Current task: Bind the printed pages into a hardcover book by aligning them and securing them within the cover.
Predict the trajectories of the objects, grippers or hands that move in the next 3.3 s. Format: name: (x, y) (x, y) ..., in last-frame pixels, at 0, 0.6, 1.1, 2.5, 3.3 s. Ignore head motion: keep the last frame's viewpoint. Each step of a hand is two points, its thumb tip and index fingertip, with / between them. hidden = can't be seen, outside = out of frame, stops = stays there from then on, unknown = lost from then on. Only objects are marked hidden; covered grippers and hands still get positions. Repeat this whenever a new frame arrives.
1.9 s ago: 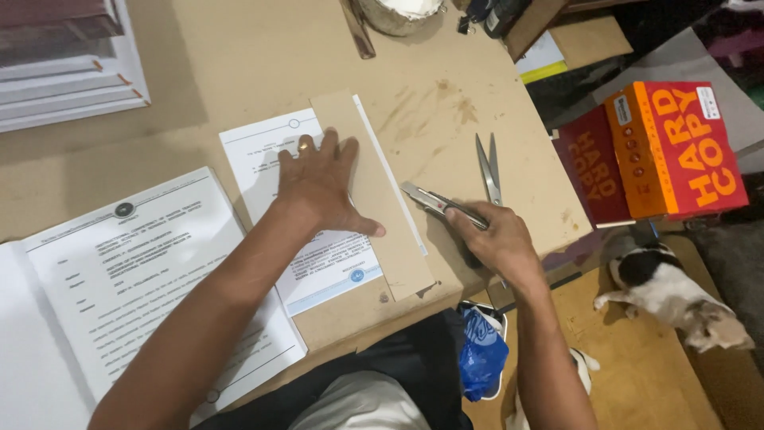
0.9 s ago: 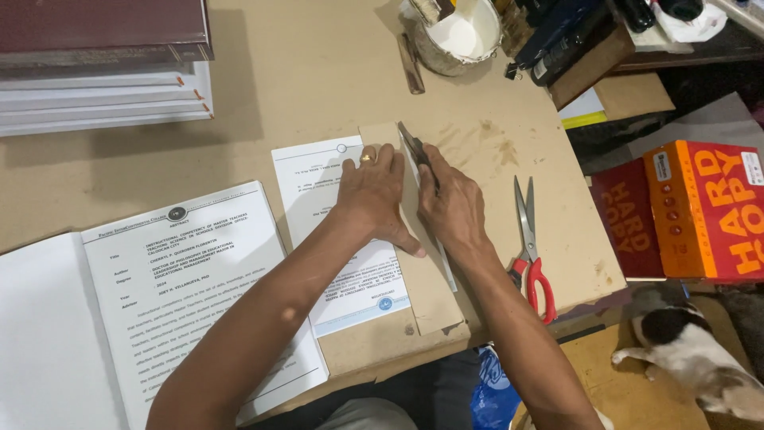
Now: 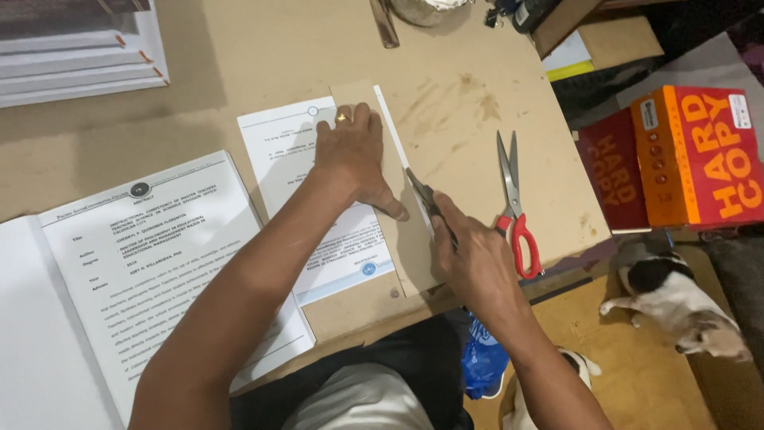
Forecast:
gray utility knife: (429, 201) (475, 292) (433, 192) (506, 234) (296, 27)
red and black handled scissors: (514, 209) (514, 209) (514, 209) (517, 217) (279, 39)
left hand: (394, 215)/(373, 123) (405, 224)/(369, 127) (400, 216)/(374, 129) (316, 338)/(315, 336) (258, 385)/(256, 376)
right hand: (441, 225)/(439, 200) (490, 325)/(485, 288) (426, 225)/(444, 198) (511, 258)/(515, 280) (299, 53)/(335, 60)

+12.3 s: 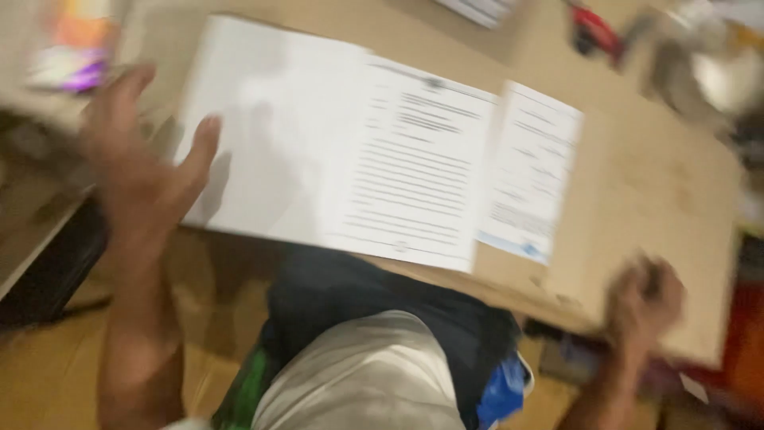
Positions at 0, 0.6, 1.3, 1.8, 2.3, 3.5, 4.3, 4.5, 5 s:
long cardboard strip: (585, 203) (584, 200) (662, 298) (645, 278) (562, 227) stops
printed sheet with blue border: (532, 171) (532, 171) (538, 170) (580, 169) hidden (658, 242) (656, 248) (658, 247) (664, 248)
left hand: (212, 124)/(155, 77) (480, 302)/(502, 279) (472, 249)/(530, 233) (524, 217)/(556, 220) unknown
right hand: (643, 267)/(651, 264) (553, 279)/(606, 258) (661, 368)/(687, 365) (632, 344)/(647, 335) (654, 356)/(713, 324) (714, 338)/(729, 338) (714, 340)/(724, 339) (713, 339)/(725, 338) (720, 340)/(725, 337)

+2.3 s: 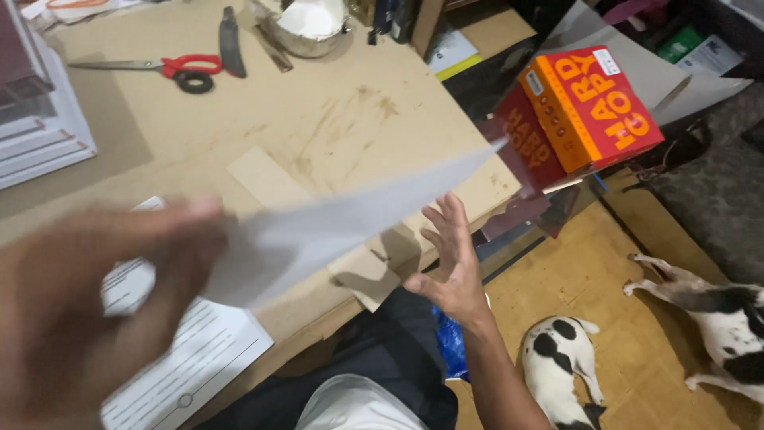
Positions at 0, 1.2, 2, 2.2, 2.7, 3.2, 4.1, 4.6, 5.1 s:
printed sheet with blue border: hidden (414, 148) (417, 153) (417, 151) (420, 149) (514, 113) (406, 204) (407, 218) (483, 207)
right hand: (410, 281)/(446, 199) (500, 176)/(511, 163) (502, 176)/(509, 167) (502, 176)/(509, 166) (504, 173)/(507, 166) (537, 182)/(544, 173) (506, 233)/(479, 233) (493, 255)/(467, 249) (491, 263)/(524, 211)

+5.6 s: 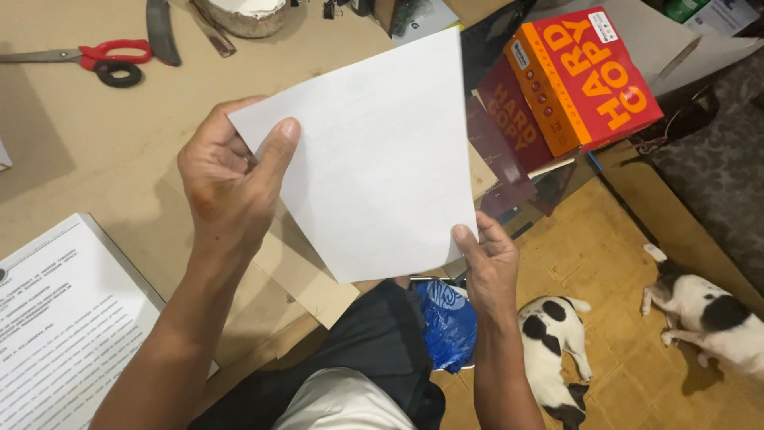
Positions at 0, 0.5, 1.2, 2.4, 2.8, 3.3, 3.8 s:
printed sheet with blue border: (372, 161) (389, 139) (388, 125) (391, 130) (387, 129) (387, 128) (387, 137)
left hand: (290, 124)/(278, 106) (309, 104)/(299, 91) (315, 83)/(309, 75) (320, 79)/(313, 76) (315, 92)/(307, 76) (321, 90)/(332, 74) (380, 132)/(351, 85)
right hand: (460, 228)/(463, 206) (465, 152)/(481, 136) (468, 159)/(478, 151) (462, 161)/(474, 152) (464, 161)/(486, 150) (462, 166)/(472, 158) (302, 43)/(303, 8)

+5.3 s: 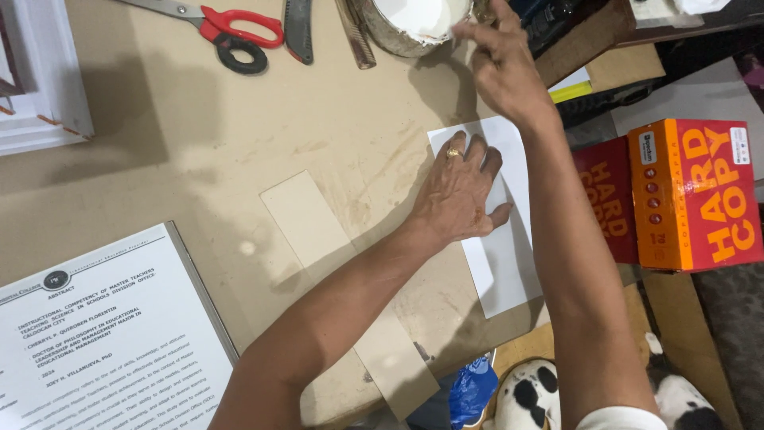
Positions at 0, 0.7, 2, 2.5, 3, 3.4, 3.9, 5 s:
printed sheet with blue border: (501, 215) (517, 213) (524, 214) (521, 213) (527, 215) (515, 211) (509, 210) (528, 215)
left hand: (511, 205)/(486, 156) (545, 211)/(522, 140) (569, 219)/(543, 122) (565, 222)/(541, 124) (573, 226)/(548, 121) (562, 221)/(535, 121) (556, 218)/(534, 118) (574, 221)/(548, 120)
right hand: (486, 59)/(451, 43) (588, 156)/(584, 140) (553, 122)/(535, 107) (572, 151)/(552, 134) (591, 215)/(572, 197) (613, 257)/(591, 238) (613, 286)/(595, 273) (566, 133)/(547, 110)

